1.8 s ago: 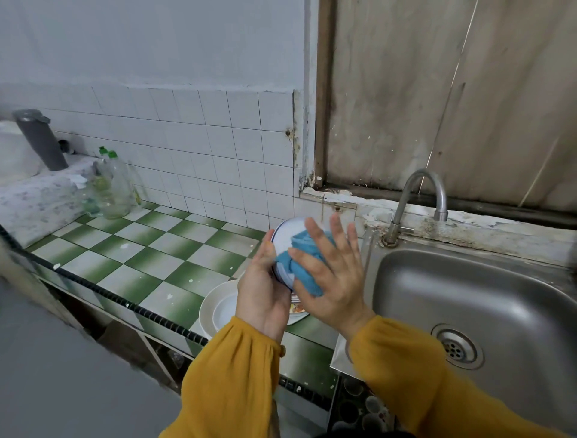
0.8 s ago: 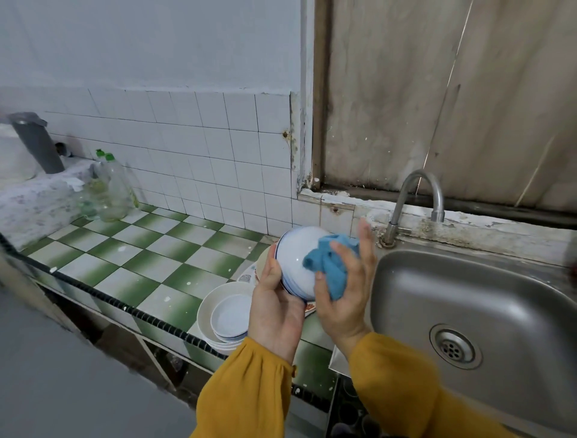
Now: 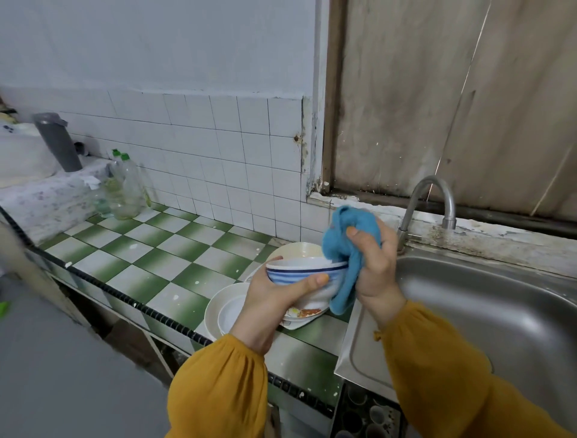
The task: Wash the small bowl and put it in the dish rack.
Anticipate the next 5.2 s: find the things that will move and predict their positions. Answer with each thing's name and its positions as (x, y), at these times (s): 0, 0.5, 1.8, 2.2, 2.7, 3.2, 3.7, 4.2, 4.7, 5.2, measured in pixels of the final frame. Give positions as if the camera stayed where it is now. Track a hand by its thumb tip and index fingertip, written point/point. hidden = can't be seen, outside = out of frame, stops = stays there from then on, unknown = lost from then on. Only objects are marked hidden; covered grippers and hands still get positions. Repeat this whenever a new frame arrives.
small white bowl with blue stripes: (305, 278) (301, 269) (300, 283) (299, 279) (312, 285) (311, 277) (308, 299) (296, 286) (309, 280) (312, 282)
blue cloth: (348, 248) (301, 256) (306, 291) (312, 288) (318, 299) (311, 262) (297, 277) (308, 299) (324, 293) (311, 267)
left hand: (336, 287)/(310, 261) (338, 305)/(280, 233) (320, 332)/(290, 239) (326, 324)/(287, 233) (343, 328)/(302, 240) (339, 317)/(294, 232) (330, 339)/(289, 243) (323, 328)/(283, 243) (337, 323)/(295, 238) (343, 320)/(300, 240)
right hand: (345, 224)/(342, 224) (296, 243)/(294, 229) (312, 281)/(291, 288) (303, 303)/(283, 282) (323, 303)/(298, 300) (301, 259)/(305, 241) (291, 270)/(283, 273) (311, 302)/(283, 297) (307, 299)/(295, 297) (305, 254)/(302, 247)

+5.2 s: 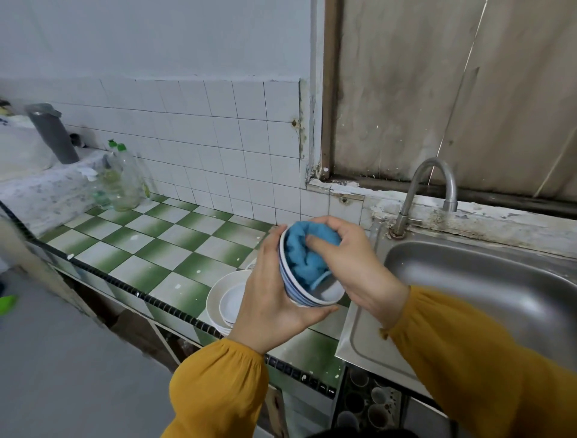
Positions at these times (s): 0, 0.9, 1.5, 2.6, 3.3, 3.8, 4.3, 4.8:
small white bowl with blue stripes: (310, 267) (299, 263) (302, 260) (276, 272) (295, 266) (281, 265) (294, 265) (281, 273)
blue cloth: (309, 252) (301, 258) (303, 253) (291, 282) (299, 244) (292, 277) (300, 252) (292, 274)
left hand: (342, 304)/(297, 226) (318, 310)/(292, 216) (335, 298)/(299, 213) (307, 321)/(271, 226) (329, 299)/(289, 226) (313, 301)/(265, 223) (328, 300)/(282, 223) (307, 307)/(266, 237)
right hand: (303, 240)/(300, 232) (297, 261)/(290, 265) (296, 241)/(283, 229) (300, 287)/(282, 291) (295, 235)/(292, 223) (286, 285)/(266, 280) (289, 249)/(278, 235) (269, 289)/(261, 279)

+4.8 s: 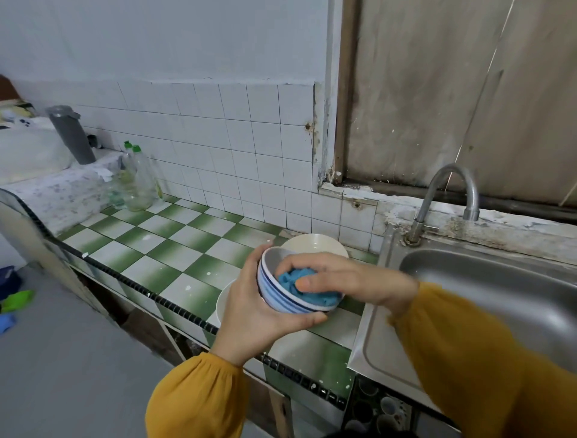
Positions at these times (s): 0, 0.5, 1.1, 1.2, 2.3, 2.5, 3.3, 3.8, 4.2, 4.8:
small white bowl with blue stripes: (296, 283) (301, 292) (287, 279) (288, 283) (272, 270) (278, 269) (401, 283) (554, 297) outside outside
blue cloth: (308, 285) (332, 250) (322, 248) (309, 254) (314, 276) (315, 287) (444, 259) outside outside outside
left hand: (323, 320)/(281, 244) (275, 267)/(284, 258) (276, 252)/(271, 242) (278, 252)/(275, 241) (231, 239)/(248, 241) (235, 239)/(252, 241) (370, 231)/(372, 229) (504, 247)/(517, 241) outside outside
right hand: (285, 300)/(276, 288) (326, 274)/(296, 239) (311, 221)/(309, 232) (294, 233)/(298, 234) (313, 269)/(317, 251) (314, 286)/(319, 265) (446, 230)/(431, 232) outside outside outside

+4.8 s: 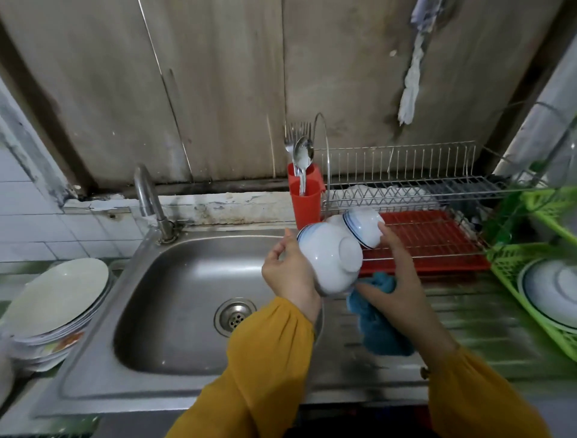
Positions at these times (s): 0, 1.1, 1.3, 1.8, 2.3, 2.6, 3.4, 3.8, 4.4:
small white bowl with blue stripes: (329, 257) (410, 221) (404, 221) (400, 219) (399, 220) (405, 220) hidden hidden hidden
blue cloth: (379, 316) (432, 264) (424, 260) (421, 259) (417, 260) (410, 265) (179, 322) (50, 364) (58, 377)
left hand: (289, 231)/(298, 240) (381, 242)/(356, 208) (374, 248)/(355, 212) (370, 248)/(353, 214) (370, 244)/(355, 210) (370, 242)/(359, 215) (137, 319)/(142, 310) outside/(6, 359) outside
right hand: (352, 286)/(373, 228) (400, 232)/(413, 212) (397, 230)/(405, 216) (395, 228)/(401, 214) (393, 225)/(412, 209) (394, 231)/(412, 216) (159, 301)/(167, 300) (20, 347)/(31, 342) (11, 368)/(24, 365)

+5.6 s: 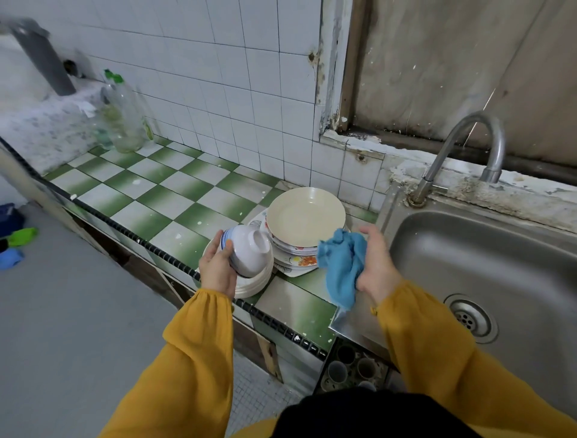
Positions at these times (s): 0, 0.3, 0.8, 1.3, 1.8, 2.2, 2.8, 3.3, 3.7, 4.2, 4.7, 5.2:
small white bowl with blue stripes: (245, 250) (269, 233) (300, 232) (333, 210) (358, 207) (348, 207) (316, 182) (315, 198) (344, 201) (322, 236) (340, 230) (336, 243)
blue cloth: (343, 264) (280, 234) (313, 230) (339, 232) (406, 221) (373, 195) (356, 221) (369, 210) (386, 220) (374, 233) (391, 157) (342, 234)
left hand: (231, 246)/(225, 236) (268, 229)/(267, 208) (302, 222)/(310, 204) (321, 216)/(321, 186) (324, 190)/(327, 163) (323, 193)/(325, 165) (279, 171)/(279, 144) (279, 188)/(280, 166) (309, 191)/(308, 165) (372, 229)/(322, 207) (378, 278)/(322, 181) (369, 293)/(329, 194)
right hand: (348, 226)/(343, 235) (273, 214)/(271, 197) (303, 208)/(301, 201) (321, 230)/(324, 217) (402, 159)/(392, 170) (362, 179)/(364, 160) (345, 206)/(346, 197) (353, 193)/(355, 183) (408, 172)/(398, 172) (384, 171)/(377, 199) (426, 109)/(422, 85) (325, 231)/(325, 201)

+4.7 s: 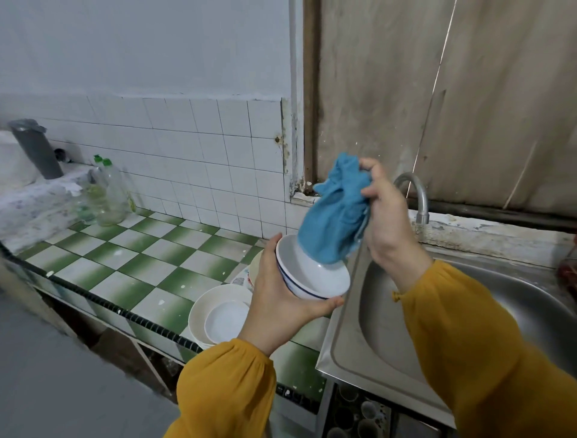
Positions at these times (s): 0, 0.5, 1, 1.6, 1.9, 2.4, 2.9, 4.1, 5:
small white bowl with blue stripes: (311, 269) (309, 281) (303, 277) (291, 265) (303, 282) (297, 277) (296, 266) (278, 269) (283, 286)
blue cloth: (337, 212) (313, 273) (303, 282) (300, 275) (295, 270) (312, 296) (297, 256) (282, 277) (293, 301)
left hand: (344, 304)/(292, 233) (340, 318)/(300, 242) (327, 321)/(293, 238) (313, 311)/(278, 223) (315, 321)/(291, 239) (317, 321)/(290, 231) (321, 303)/(281, 227) (313, 309)/(263, 227) (314, 325)/(265, 243)
right hand: (353, 180)/(347, 167) (300, 273)/(297, 248) (290, 292)/(284, 263) (301, 289)/(269, 254) (288, 268)/(277, 269) (313, 290)/(284, 287) (281, 258)/(286, 224) (281, 279)/(252, 254) (301, 302)/(268, 300)

